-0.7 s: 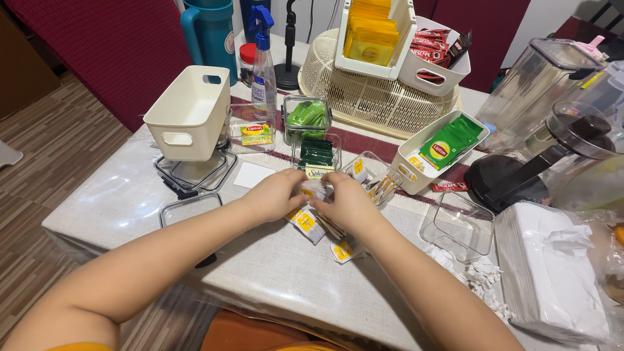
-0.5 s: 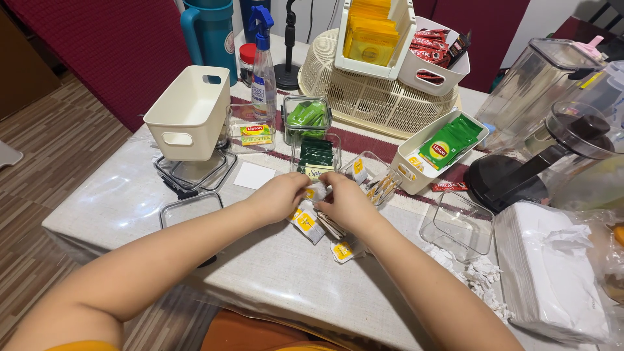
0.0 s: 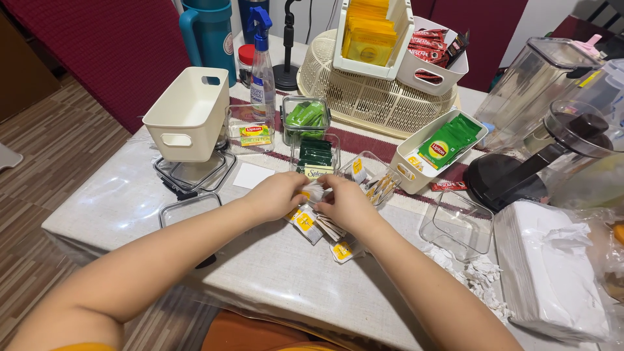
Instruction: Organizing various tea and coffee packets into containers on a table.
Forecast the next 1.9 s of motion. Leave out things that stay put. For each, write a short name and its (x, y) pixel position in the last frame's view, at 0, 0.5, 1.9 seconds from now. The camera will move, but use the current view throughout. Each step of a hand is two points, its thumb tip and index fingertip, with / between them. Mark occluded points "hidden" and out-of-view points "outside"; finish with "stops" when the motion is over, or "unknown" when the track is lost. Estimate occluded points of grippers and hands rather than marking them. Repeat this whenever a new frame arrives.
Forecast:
left hand: (304, 198)/(305, 184) (312, 190)/(313, 181) (318, 195)/(325, 184)
right hand: (316, 209)/(319, 182) (316, 196)/(327, 159) (315, 198)/(312, 163)

